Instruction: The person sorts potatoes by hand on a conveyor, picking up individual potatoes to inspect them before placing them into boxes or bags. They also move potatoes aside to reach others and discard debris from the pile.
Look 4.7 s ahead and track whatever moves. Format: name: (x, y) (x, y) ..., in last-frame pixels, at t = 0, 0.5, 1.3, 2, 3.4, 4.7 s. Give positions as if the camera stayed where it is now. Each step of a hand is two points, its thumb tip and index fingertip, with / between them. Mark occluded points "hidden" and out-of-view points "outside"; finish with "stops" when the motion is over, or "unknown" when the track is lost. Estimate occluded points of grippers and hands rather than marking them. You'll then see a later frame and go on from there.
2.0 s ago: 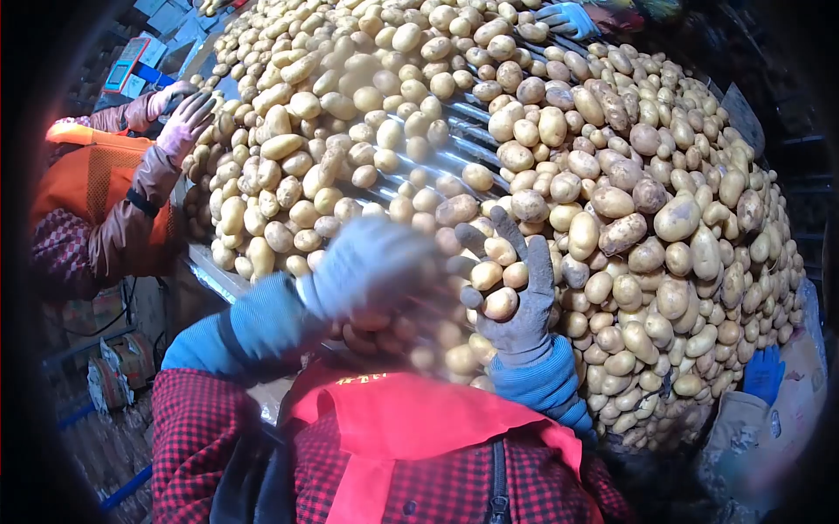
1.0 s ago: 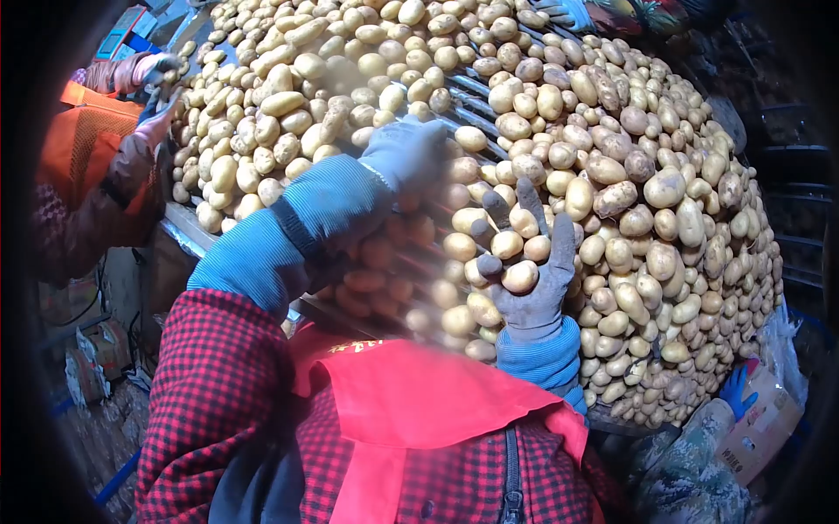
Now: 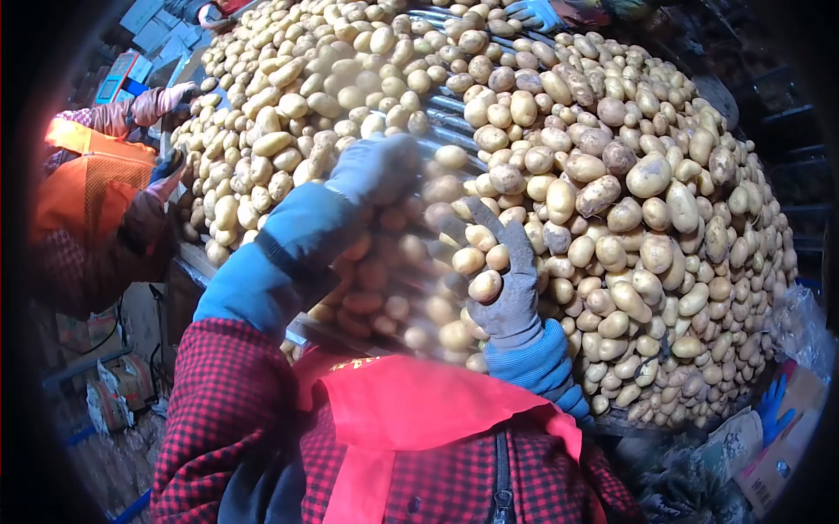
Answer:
handful of small potatoes: (484, 261) (489, 255) (481, 258) (485, 297) (494, 269) (486, 258)
left hand: (406, 171)/(412, 147) (486, 298)/(511, 234) (419, 192)/(459, 170) (484, 269)/(497, 229) (392, 145)/(413, 107) (458, 150)/(460, 123)
right hand: (504, 226)/(469, 205) (479, 249)/(480, 217) (527, 227)/(477, 206) (529, 226)/(464, 221) (496, 253)/(489, 210) (477, 273)/(485, 207)

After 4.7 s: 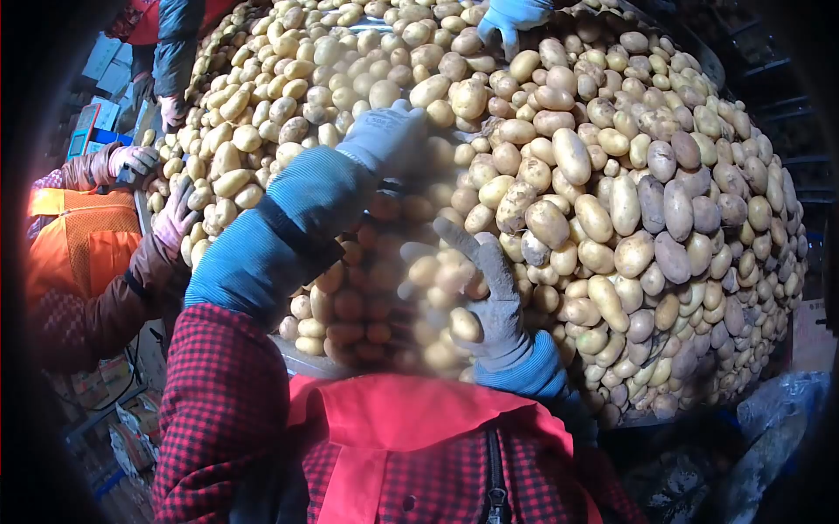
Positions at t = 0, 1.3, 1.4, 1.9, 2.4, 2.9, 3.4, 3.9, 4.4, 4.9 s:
handful of small potatoes: (450, 288) hidden hidden (474, 265) (516, 263) (510, 267) (511, 265) (509, 270) (502, 275) (499, 270)
left hand: (420, 157)/(418, 127) (470, 274)/(490, 241) (474, 313)/(496, 276) (401, 254)/(392, 198) (387, 242)/(396, 208) (419, 311)/(449, 289) (361, 215)/(363, 201) (402, 310)/(390, 293) (381, 291)/(381, 280) (403, 366)/(420, 348)
right hand: (441, 305)/(443, 231) (509, 246)/(449, 242) (496, 251)/(448, 243) (527, 240)/(470, 217) (541, 259)/(531, 212) (484, 278)/(545, 214) (547, 260)/(525, 210) (573, 267)/(529, 215) (494, 294)/(529, 223) (470, 292)/(530, 221)

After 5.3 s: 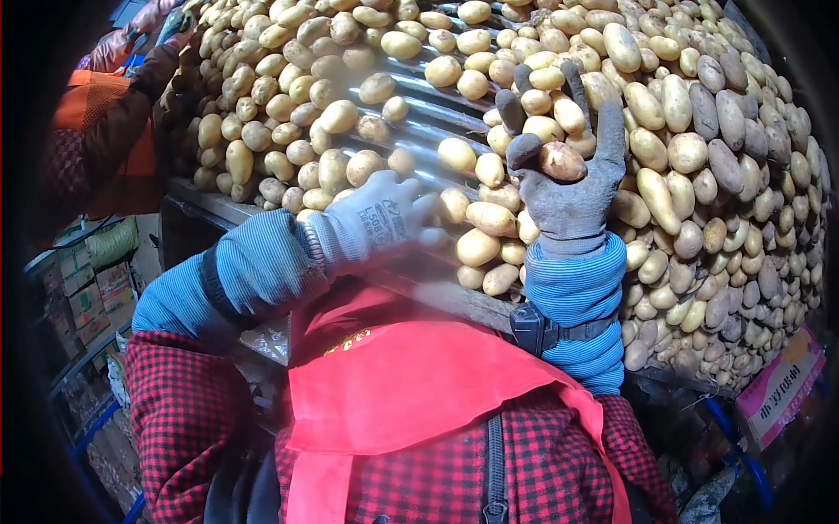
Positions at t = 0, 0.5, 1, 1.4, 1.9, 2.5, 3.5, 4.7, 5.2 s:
handful of small potatoes: (552, 123) (552, 123) (554, 120) (540, 121) (281, 163) (172, 324) hidden hidden hidden
left hand: (413, 238)/(435, 239) (413, 236)/(419, 233) (418, 227)/(419, 219) (412, 129)/(418, 92) (216, 171)/(230, 131) (165, 331)/(158, 326) (176, 336)/(172, 318) (380, 155)/(397, 154) (321, 186)/(297, 129)
right hand: (510, 141)/(583, 93) (592, 124)/(566, 70) (622, 116)/(571, 68) (611, 112)/(560, 64) (264, 175)/(285, 100) (188, 329)/(174, 304) (176, 302)/(183, 316) (397, 185)/(384, 146) (391, 179)/(399, 145)

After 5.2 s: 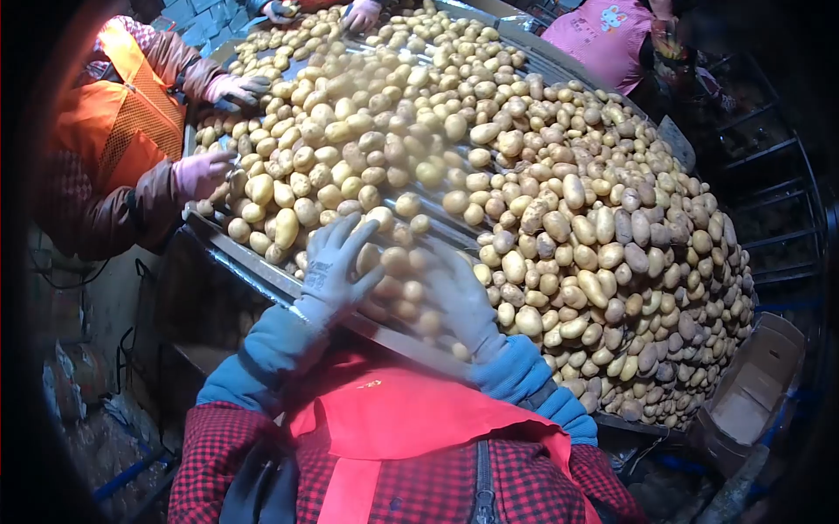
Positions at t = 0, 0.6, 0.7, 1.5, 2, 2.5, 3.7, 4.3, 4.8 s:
left hand: (376, 268)/(373, 221) (370, 229)/(376, 175) (377, 227)/(390, 172) (403, 105)/(413, 76) (391, 84)/(405, 58) (392, 84)/(403, 61) (584, 187)/(588, 162) (485, 237)/(501, 217) (556, 230)/(580, 200)
right hand: (434, 272)/(433, 250) (395, 232)/(413, 180) (391, 227)/(411, 173) (402, 111)/(424, 79) (539, 87)/(549, 82) (507, 120)/(522, 119) (531, 270)/(549, 243) (531, 265)/(545, 244) (533, 272)/(545, 255)

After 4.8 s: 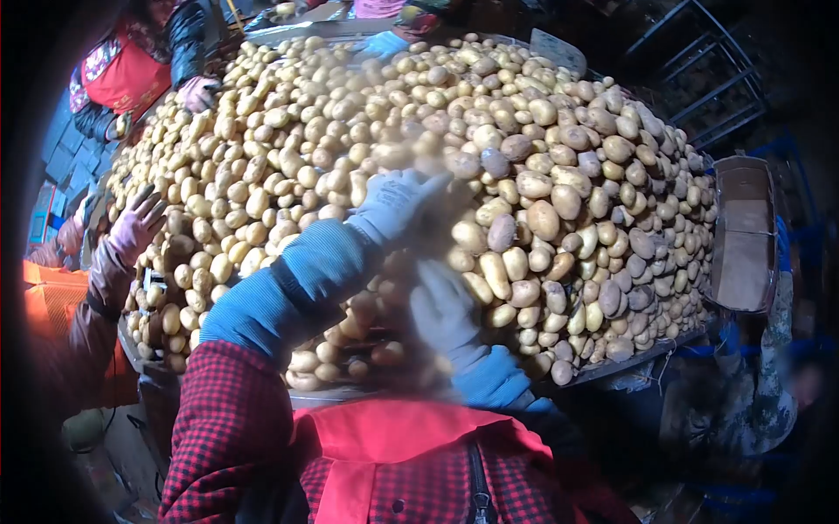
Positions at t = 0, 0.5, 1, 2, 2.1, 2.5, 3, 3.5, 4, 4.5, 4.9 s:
dark blemished potato: hidden (419, 206) (378, 248) (393, 324) (393, 329) (377, 334) (335, 316) (349, 316) (351, 315) (368, 332) (385, 333)
reddish-brown potato: hidden hidden hidden hidden hidden hidden (332, 281) (341, 283) (321, 283) (351, 293) (383, 289)
purplish oval potato: hidden hidden hidden hidden hidden (427, 160) (396, 145) (344, 158) hidden hidden hidden
left hand: (433, 223)/(445, 177) (425, 219)/(412, 191) (375, 263)/(376, 226) (383, 277)/(412, 285) (389, 279)/(414, 287) (346, 283)/(385, 277) (310, 276)/(361, 275) (313, 272)/(362, 265) (294, 271)/(340, 248) (341, 289)/(376, 269) (380, 295)/(407, 276)
right hand: (417, 288)/(422, 264) (420, 294)/(421, 267) (471, 176)/(473, 145) (391, 298)/(392, 254) (389, 301)/(386, 261) (365, 290)/(345, 253) (401, 131)/(403, 119) (364, 163)/(371, 149) (356, 236)/(354, 223) (369, 261)/(367, 249) (555, 283)/(589, 250)

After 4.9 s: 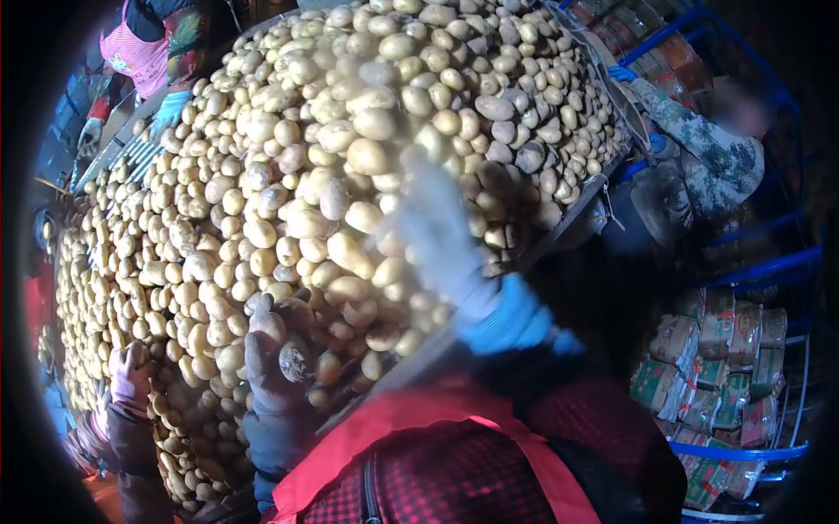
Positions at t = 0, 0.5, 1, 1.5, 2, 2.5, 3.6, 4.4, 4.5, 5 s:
dark blemished potato: (295, 362) (305, 350) (303, 341) (310, 349) (305, 371) (288, 431) outside hidden hidden hidden
reddish-brown potato: (266, 327) (282, 317) (282, 310) (285, 319) (271, 347) (254, 415) outside hidden hidden hidden
pair of dark purplish potatoes: hidden hidden (597, 192) (544, 194) (437, 184) (335, 346) outside hidden hidden hidden
left hand: (264, 335)/(280, 299) (275, 319)/(289, 295) (304, 320)/(295, 295) (284, 321)/(294, 292) (294, 352)/(266, 320) (244, 435)/(242, 391) outside outside outside (286, 496)/(266, 493)
right hand: (395, 213)/(412, 156) (512, 142)/(538, 131) (635, 192)/(618, 180) (561, 178)/(533, 163) (449, 148)/(406, 147) (313, 328)/(290, 321) outside outside outside (294, 433)/(279, 425)

